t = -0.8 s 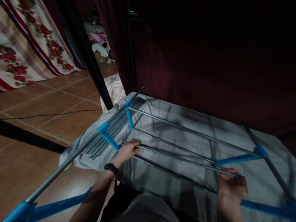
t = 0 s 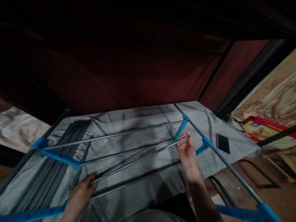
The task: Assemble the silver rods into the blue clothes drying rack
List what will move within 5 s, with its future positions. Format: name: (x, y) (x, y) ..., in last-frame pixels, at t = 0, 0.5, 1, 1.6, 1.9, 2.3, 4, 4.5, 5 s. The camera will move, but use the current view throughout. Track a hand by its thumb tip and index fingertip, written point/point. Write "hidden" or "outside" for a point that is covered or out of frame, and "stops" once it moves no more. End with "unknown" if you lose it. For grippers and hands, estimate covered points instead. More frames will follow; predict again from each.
silver metal rod: (146, 158) (145, 154) (145, 156) (143, 163) (142, 158) (143, 156) (141, 162) (141, 161) (143, 161)
left hand: (95, 182)/(96, 178) (91, 180)/(92, 178) (91, 179)/(92, 177) (90, 179)/(92, 176) (89, 177)/(90, 175) (90, 180)/(93, 175) (107, 177)/(105, 173) (107, 177)/(105, 172) (105, 177)/(104, 176)
right hand: (190, 136)/(188, 134) (192, 132)/(191, 131) (196, 135)/(196, 134) (208, 149)/(200, 141) (200, 136)/(196, 135) (188, 133)/(187, 134) (179, 146)/(180, 145) stops

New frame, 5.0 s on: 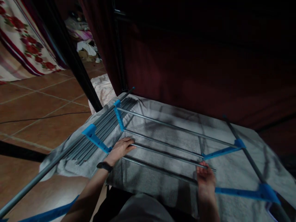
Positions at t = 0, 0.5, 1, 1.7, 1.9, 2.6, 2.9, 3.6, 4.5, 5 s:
left hand: (136, 147)/(134, 146) (133, 145)/(131, 143) (133, 143)/(130, 141) (133, 143)/(130, 142) stops
right hand: (205, 167)/(207, 167) (204, 164)/(204, 165) (202, 163)/(203, 163) (204, 163)/(204, 164) (203, 162)/(203, 163) (201, 162)/(203, 164) (201, 162)/(202, 163) (211, 169)/(204, 165) (210, 171)/(206, 168) (212, 172)/(207, 171)

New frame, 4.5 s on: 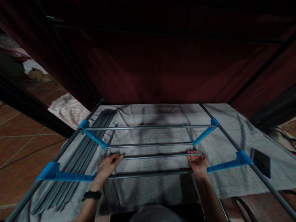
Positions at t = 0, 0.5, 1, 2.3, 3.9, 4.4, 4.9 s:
right hand: (202, 154)/(198, 153) (204, 154)/(199, 155) (203, 153)/(199, 155) (204, 152)/(199, 153) (202, 148)/(201, 153) (196, 151)/(198, 152) (187, 149)/(188, 149)

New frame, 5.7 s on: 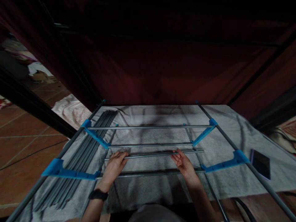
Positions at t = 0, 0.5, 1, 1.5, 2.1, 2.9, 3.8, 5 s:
silver metal rod: (155, 155) (154, 155) (155, 155) (156, 153) (164, 146) (126, 127) (152, 157) (143, 157)
left hand: (127, 159)/(128, 157) (147, 159)/(148, 157) (148, 159)/(151, 156) (144, 158)/(147, 154) (144, 154)/(149, 151) (141, 154)/(144, 147) (145, 162)/(151, 156) (133, 160)/(135, 158)
right hand: (178, 150)/(178, 151) (174, 153)/(174, 152) (171, 154)/(172, 153) (164, 155)/(163, 152) (154, 151)/(150, 148) (145, 150)/(141, 141) (156, 160)/(152, 157) (194, 147)/(194, 145)

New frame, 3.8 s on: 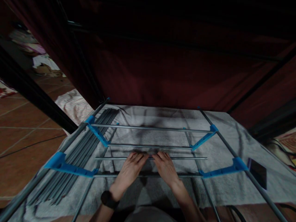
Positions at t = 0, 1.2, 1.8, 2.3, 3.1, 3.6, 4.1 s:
silver metal rod: (151, 158) (142, 157) (150, 158) (152, 158) stops
left hand: (144, 163)/(150, 157) (132, 159)/(134, 158) (117, 160)/(119, 158) (114, 159)/(115, 155) (113, 163)/(114, 160) (115, 160)/(115, 159) (120, 161)/(117, 160)
right hand: (155, 161)/(151, 158) (194, 151)/(194, 150) (199, 154)/(200, 156) (201, 157)/(202, 156) (199, 157)/(200, 156) (197, 155)/(197, 156) (195, 155)/(196, 156)

